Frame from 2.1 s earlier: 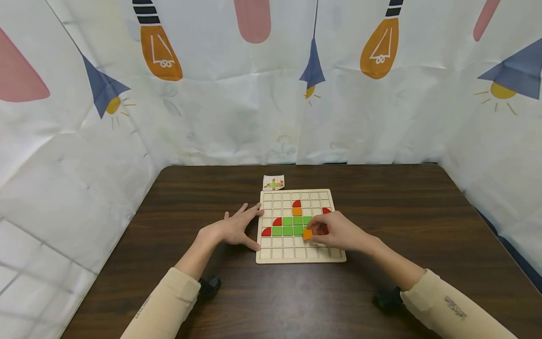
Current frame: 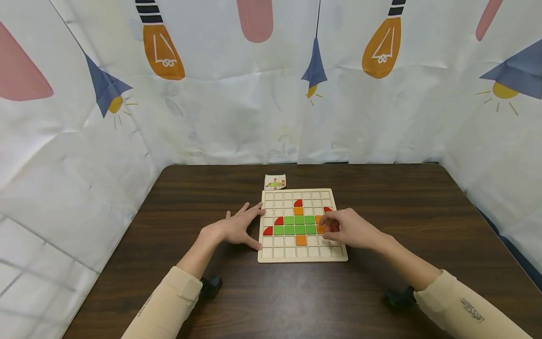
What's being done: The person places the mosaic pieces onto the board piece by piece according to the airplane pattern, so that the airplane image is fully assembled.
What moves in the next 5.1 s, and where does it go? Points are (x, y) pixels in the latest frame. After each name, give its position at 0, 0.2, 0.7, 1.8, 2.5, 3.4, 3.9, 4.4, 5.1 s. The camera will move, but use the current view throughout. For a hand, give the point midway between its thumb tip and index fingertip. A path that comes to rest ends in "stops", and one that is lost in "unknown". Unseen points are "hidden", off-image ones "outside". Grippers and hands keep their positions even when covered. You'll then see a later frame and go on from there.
red quarter-circle mosaic tile: (373, 242) (373, 242) (373, 242) (373, 242) (369, 243) (370, 240) (363, 237) (342, 240) (322, 242)
right hand: (315, 236) (322, 235) (341, 230) (372, 247) (368, 245) (368, 245) (360, 243) (340, 244) (319, 248)

